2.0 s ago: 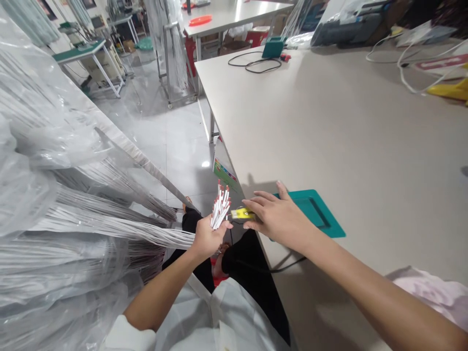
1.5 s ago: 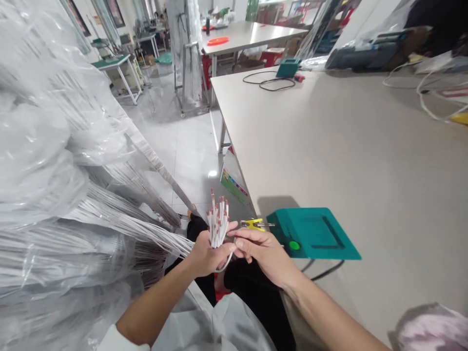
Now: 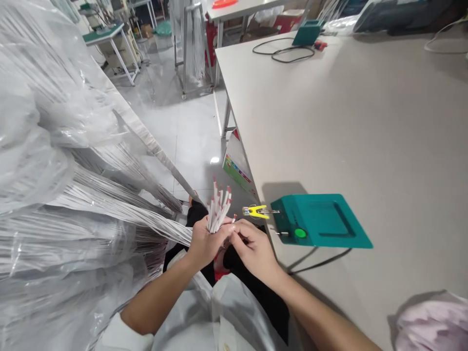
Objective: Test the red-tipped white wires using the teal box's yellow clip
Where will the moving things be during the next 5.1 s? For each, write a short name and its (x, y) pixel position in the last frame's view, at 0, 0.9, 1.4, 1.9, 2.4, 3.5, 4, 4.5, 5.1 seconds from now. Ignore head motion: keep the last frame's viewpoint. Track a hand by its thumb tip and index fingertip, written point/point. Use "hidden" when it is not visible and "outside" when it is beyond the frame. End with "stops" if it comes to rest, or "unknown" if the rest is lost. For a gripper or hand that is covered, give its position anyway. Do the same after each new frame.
bundle of red-tipped white wires: (217, 214) (216, 220) (213, 219) (212, 219) (210, 218) (213, 224) (218, 226) (212, 226) (208, 222)
left hand: (230, 222)/(231, 223) (230, 226)/(232, 232) (229, 227)/(230, 235) (231, 233)/(230, 243) (233, 228)/(234, 240) (230, 230)/(234, 238) (231, 231)/(235, 234) (227, 230)/(233, 231) (225, 228)/(230, 230)
right hand: (231, 230)/(229, 242) (239, 221)/(237, 228) (244, 224)/(237, 217) (239, 234)/(237, 235) (238, 224)/(231, 228) (236, 223)/(234, 228) (239, 230)/(234, 226) (236, 228)/(235, 225) (242, 223)/(240, 226)

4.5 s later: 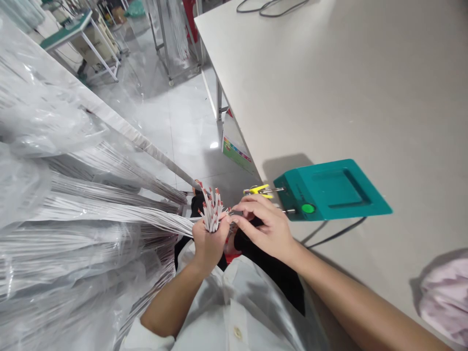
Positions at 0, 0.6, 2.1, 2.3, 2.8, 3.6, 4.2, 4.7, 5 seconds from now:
bundle of red-tipped white wires: (212, 215) (208, 213) (208, 215) (206, 215) (222, 219) (206, 213) (210, 213) (220, 214) (223, 217)
left hand: (228, 218)/(234, 218) (225, 216)/(231, 218) (227, 219)/(227, 218) (226, 219)/(226, 220) (227, 224)/(231, 228) (227, 221)/(230, 233) (233, 224)/(233, 231) (234, 225)/(233, 216) (236, 227)/(237, 216)
right hand: (236, 215)/(234, 212) (243, 209)/(240, 212) (236, 215)/(229, 215) (236, 214)/(231, 219) (235, 225)/(239, 227) (242, 222)/(230, 221) (240, 220)/(231, 221) (249, 221)/(242, 221) (240, 221)/(237, 227)

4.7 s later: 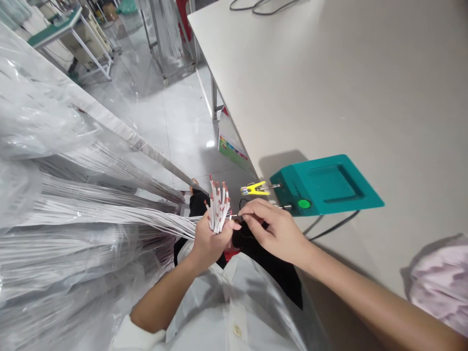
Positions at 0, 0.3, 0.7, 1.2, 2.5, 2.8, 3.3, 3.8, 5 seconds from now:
bundle of red-tipped white wires: (218, 213) (221, 216) (218, 197) (219, 189) (207, 201) (212, 210) (223, 211) (202, 203) (210, 210)
left hand: (232, 223)/(231, 214) (234, 225)/(235, 214) (237, 206)/(233, 194) (241, 195)/(237, 183) (233, 214)/(235, 196) (236, 224)/(238, 206) (240, 223)/(241, 233) (222, 207)/(227, 206) (231, 216)/(235, 225)
right hand: (247, 218)/(240, 218) (238, 219)/(235, 225) (263, 199)/(258, 188) (268, 184)/(269, 190) (235, 212)/(232, 219) (234, 214)/(233, 222) (232, 212)/(229, 217) (229, 220)/(226, 231) (236, 210)/(233, 215)

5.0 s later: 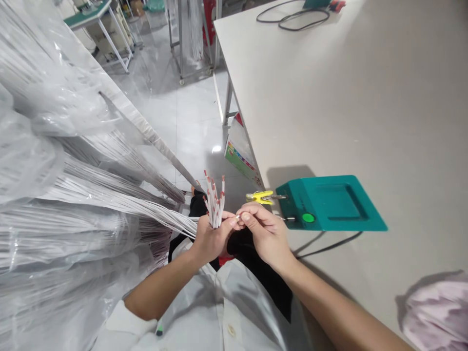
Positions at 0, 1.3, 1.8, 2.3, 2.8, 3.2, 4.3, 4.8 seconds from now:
left hand: (236, 218)/(238, 227) (234, 222)/(237, 230) (234, 222)/(236, 233) (229, 220)/(231, 231) (235, 218)/(229, 221) (232, 222)/(230, 223) (233, 218)/(228, 221) (236, 221)/(228, 234)
right hand: (242, 213)/(238, 217) (237, 219)/(232, 219) (241, 223)/(234, 219) (243, 221)/(234, 212) (239, 215)/(235, 215) (239, 225)/(243, 224) (248, 224)/(249, 226) (241, 222)/(247, 223)

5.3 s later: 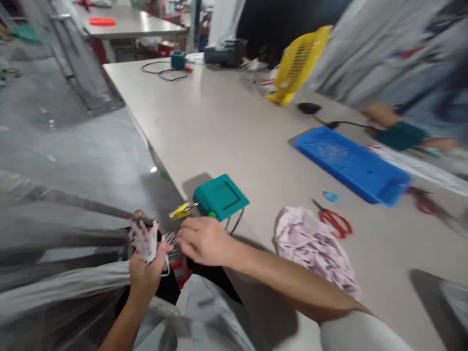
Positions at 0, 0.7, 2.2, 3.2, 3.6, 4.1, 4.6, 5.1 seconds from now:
bundle of red-tipped white wires: (146, 245) (157, 222) (146, 246) (141, 248) (137, 248) (141, 250) (161, 253) (139, 249)
left hand: (165, 242)/(159, 228) (170, 225)/(167, 214) (164, 247)/(167, 228) (160, 249)/(169, 250) (155, 247)/(157, 245) (154, 254)/(160, 257) (167, 267)/(165, 275) (153, 254)/(155, 267)
right hand: (182, 241)/(183, 241) (187, 211)/(188, 209) (162, 244)/(164, 252) (168, 237)/(172, 253) (161, 257)/(162, 267) (165, 251)/(161, 249) (173, 260)/(167, 268) (176, 250)/(169, 253)

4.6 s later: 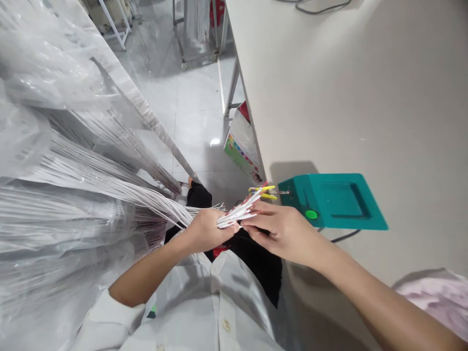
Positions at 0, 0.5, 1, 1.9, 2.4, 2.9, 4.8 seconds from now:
bundle of red-tipped white wires: (235, 214) (216, 199) (225, 208) (210, 201) (211, 209) (215, 208) (229, 216)
left hand: (237, 228)/(231, 233) (229, 210)/(226, 222) (234, 224)/(233, 229) (231, 214)/(231, 223) (230, 212)/(232, 219) (235, 215)/(235, 224) (226, 229)/(227, 230)
right hand: (248, 226)/(239, 229) (252, 219)/(242, 218) (241, 223)/(234, 226) (233, 211)/(230, 214) (243, 208)/(240, 218) (239, 215)/(233, 213) (235, 225)/(237, 218)

